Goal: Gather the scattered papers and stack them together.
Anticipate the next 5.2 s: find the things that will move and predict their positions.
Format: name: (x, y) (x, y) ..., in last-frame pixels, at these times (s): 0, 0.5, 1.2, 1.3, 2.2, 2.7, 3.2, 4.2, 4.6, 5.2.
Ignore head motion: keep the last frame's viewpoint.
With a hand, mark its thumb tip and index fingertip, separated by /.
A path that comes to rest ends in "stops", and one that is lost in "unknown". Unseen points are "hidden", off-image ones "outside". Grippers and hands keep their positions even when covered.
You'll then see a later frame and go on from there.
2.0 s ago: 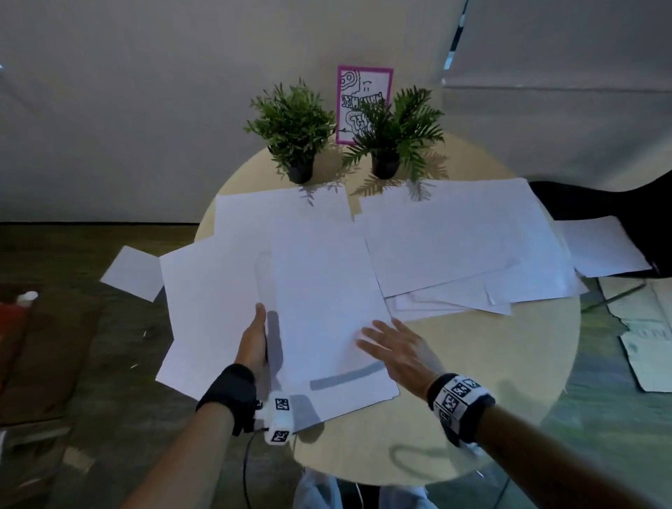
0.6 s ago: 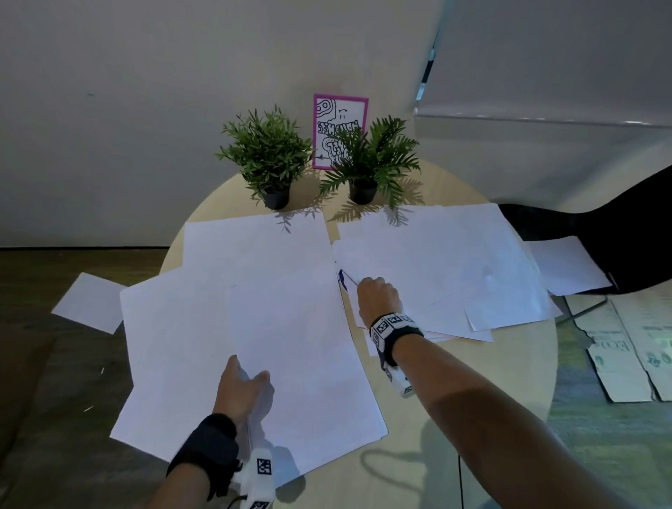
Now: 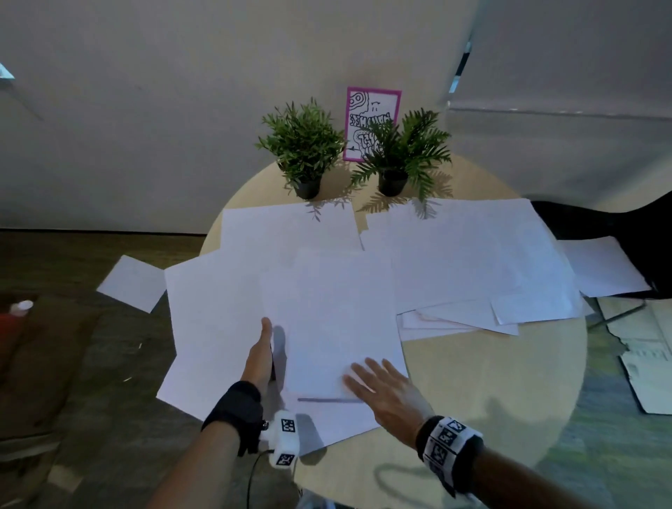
white paper sheet: (346, 323) (325, 351) hidden hidden hidden hidden hidden hidden hidden hidden
white paper sheet: (443, 259) (443, 259) (440, 263) (439, 264) (338, 326) (329, 350) hidden hidden hidden hidden
white paper sheet: (525, 261) (525, 261) (525, 261) (525, 261) (525, 261) (525, 261) (525, 261) (435, 305) (345, 326) (349, 327)
left hand: (271, 319)/(273, 335) (297, 348)/(281, 339) (293, 358)/(278, 350) (294, 356)/(279, 344) (278, 321)/(279, 338) (295, 347)/(277, 344) (293, 352)/(268, 344) (297, 315)/(274, 322) (303, 321)/(272, 326) (305, 348)/(288, 340)
right hand: (383, 405)/(350, 378) (354, 422)/(354, 366) (372, 297)/(399, 282) (377, 299)/(398, 285) (387, 388)/(353, 368) (369, 345)/(386, 317) (410, 304)/(425, 291) (400, 383)/(393, 363) (336, 424)/(335, 418) (411, 292)/(437, 281)

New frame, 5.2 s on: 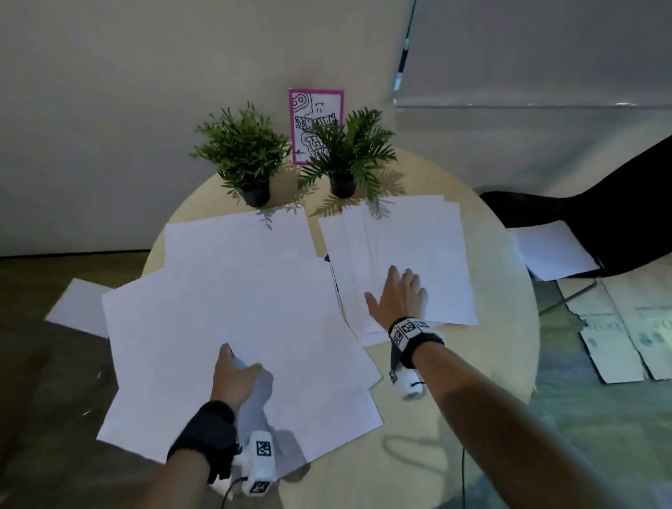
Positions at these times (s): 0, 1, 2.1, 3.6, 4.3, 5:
white paper sheet: (422, 262) (425, 258) (309, 346) hidden hidden hidden
white paper sheet: hidden hidden (413, 266) (357, 308) (302, 351) hidden
white paper sheet: hidden hidden hidden (409, 262) (399, 269) (397, 269)
left hand: (260, 365)/(242, 359) (257, 369)/(237, 363) (255, 340)/(224, 331) (242, 329)/(232, 335) (265, 362)/(233, 319) (247, 357)/(240, 361)
right hand: (367, 295)/(393, 282) (397, 288)/(394, 286) (283, 388)/(300, 347) (347, 380)/(336, 354) (360, 313)/(377, 296) (371, 326)/(371, 299)

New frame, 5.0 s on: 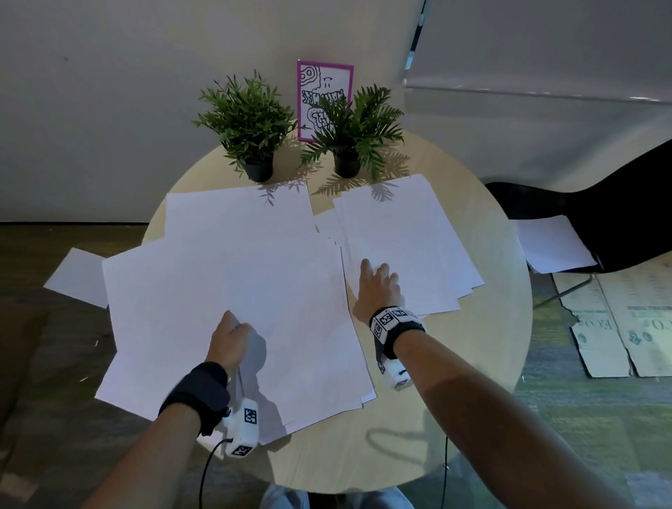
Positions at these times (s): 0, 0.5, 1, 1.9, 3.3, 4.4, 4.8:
white paper sheet: (397, 250) (392, 249) (390, 245) (295, 333) hidden hidden hidden
white paper sheet: hidden hidden hidden (407, 246) (404, 244) (294, 327) hidden
left hand: (244, 328)/(237, 330) (250, 334)/(230, 304) (252, 330)/(234, 298) (260, 317)/(242, 333) (258, 327)/(232, 304) (255, 338)/(246, 319) (255, 338)/(239, 315)
right hand: (367, 305)/(369, 279) (398, 276)/(445, 260) (428, 260)/(441, 253) (335, 347)/(355, 323) (458, 255)/(464, 245) (349, 325)/(373, 331) (405, 287)/(452, 267)

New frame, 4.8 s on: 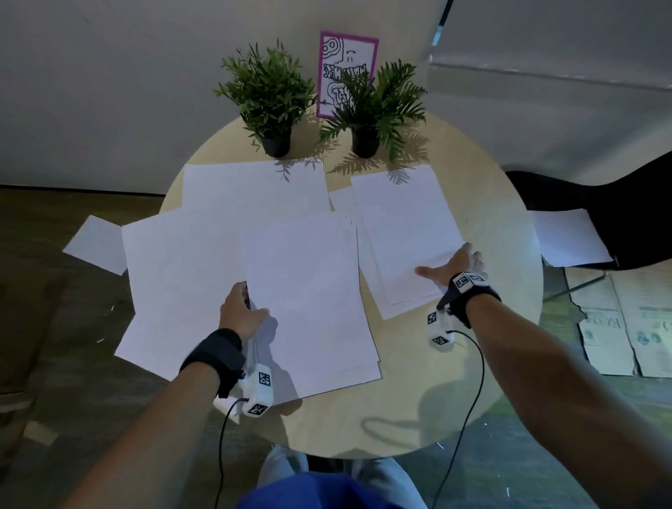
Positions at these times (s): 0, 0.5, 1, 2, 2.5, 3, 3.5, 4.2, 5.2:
white paper sheet: (410, 231) (412, 235) (389, 250) (308, 300) hidden hidden hidden hidden hidden
white paper sheet: hidden hidden hidden (407, 236) (407, 236) (428, 219) (307, 302) (307, 304) hidden
white paper sheet: hidden hidden hidden hidden hidden (394, 244) (394, 244) (394, 244) (421, 206)
left hand: (266, 310)/(252, 287) (266, 311)/(252, 288) (262, 303)/(255, 290) (264, 309)/(252, 289) (264, 309)/(253, 288) (264, 305)/(255, 290) (271, 294)/(255, 293) (271, 303)/(246, 286) (271, 303)/(252, 288)
right hand: (416, 270)/(465, 253) (444, 259)/(466, 254) (423, 283)/(435, 278) (421, 274)/(463, 262) (434, 266)/(463, 262) (469, 259)/(472, 249) (354, 333)/(376, 315) (413, 281)/(455, 265) (445, 256)/(449, 252)

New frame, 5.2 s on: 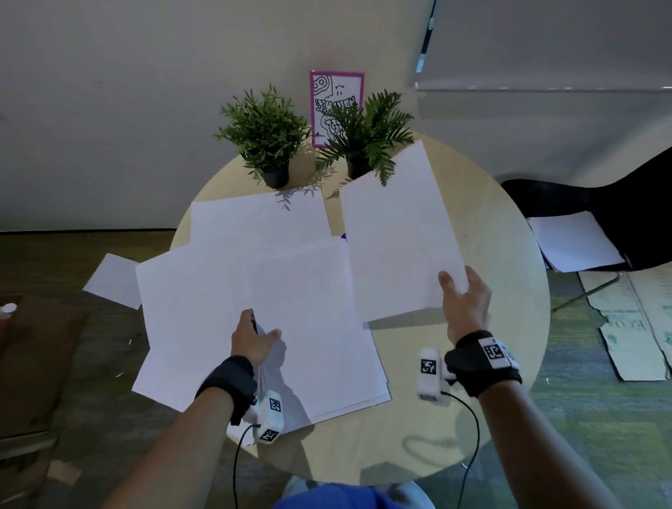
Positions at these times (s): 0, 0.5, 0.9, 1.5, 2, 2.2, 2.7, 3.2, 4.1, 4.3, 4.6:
stack of white papers: (313, 334) (313, 330) (312, 329) (356, 328) (398, 319) (405, 321) (381, 336) (379, 331) (377, 332) (376, 331) (392, 353)
white paper sheet: (401, 236) (303, 331) hidden hidden hidden hidden hidden hidden hidden hidden hidden
white paper sheet: hidden hidden hidden (246, 283) (246, 283) (246, 283) (246, 283) (246, 283) (262, 270) (255, 244) (322, 250)
left hand: (278, 330)/(260, 316) (277, 325)/(266, 332) (275, 337)/(265, 333) (323, 329)/(302, 307) (378, 320)/(375, 289) (389, 317)/(385, 278) (337, 332)/(332, 316) (241, 292)/(220, 279) (226, 282)/(221, 280) (220, 253)/(221, 242) (285, 282)/(281, 271)
right hand: (444, 273)/(447, 268) (362, 349)/(374, 339) (348, 336)/(371, 313) (389, 329)/(412, 313) (429, 310)/(444, 309) (431, 308)/(416, 311) (402, 334)/(410, 319) (411, 330)/(425, 329) stops

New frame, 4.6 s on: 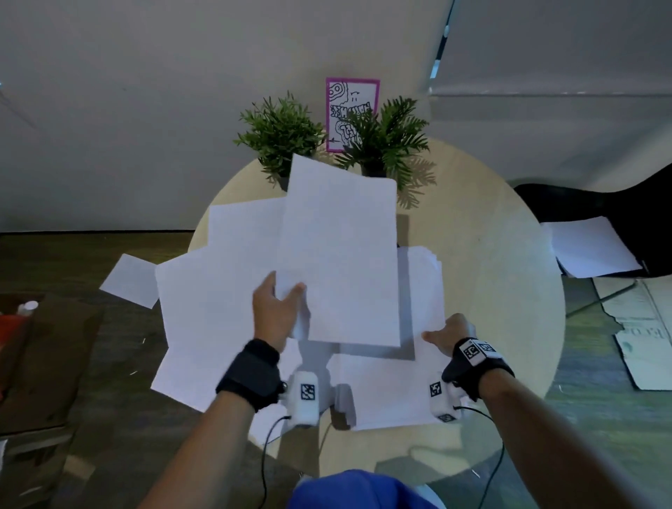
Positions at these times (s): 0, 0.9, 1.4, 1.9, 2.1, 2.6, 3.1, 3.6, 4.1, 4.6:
stack of white papers: (404, 357) (395, 332) (403, 331) (401, 329) (400, 332) (400, 337) (385, 335) (391, 334) (398, 330) (401, 331)
white paper sheet: (339, 254) (395, 332) hidden hidden hidden hidden hidden hidden hidden hidden
white paper sheet: hidden (264, 288) (264, 288) (268, 283) (280, 286) (290, 267) (377, 328) (392, 335) hidden hidden
left hand: (301, 284)/(298, 274) (304, 315)/(296, 325) (252, 290)/(213, 273) (250, 287)/(226, 275) (249, 295)/(238, 285) (258, 301)/(248, 278) (343, 348)/(328, 328) (350, 339)/(335, 327) (233, 296)/(205, 283) (230, 303)/(208, 299)
right hand: (422, 336)/(443, 335) (427, 337)/(444, 334) (430, 337)/(453, 341) (430, 337)/(452, 332) (429, 339)/(449, 340) (424, 337)/(450, 330) (427, 334)/(443, 341) (423, 338)/(444, 332) (426, 338)/(454, 325) (429, 341)/(451, 338)

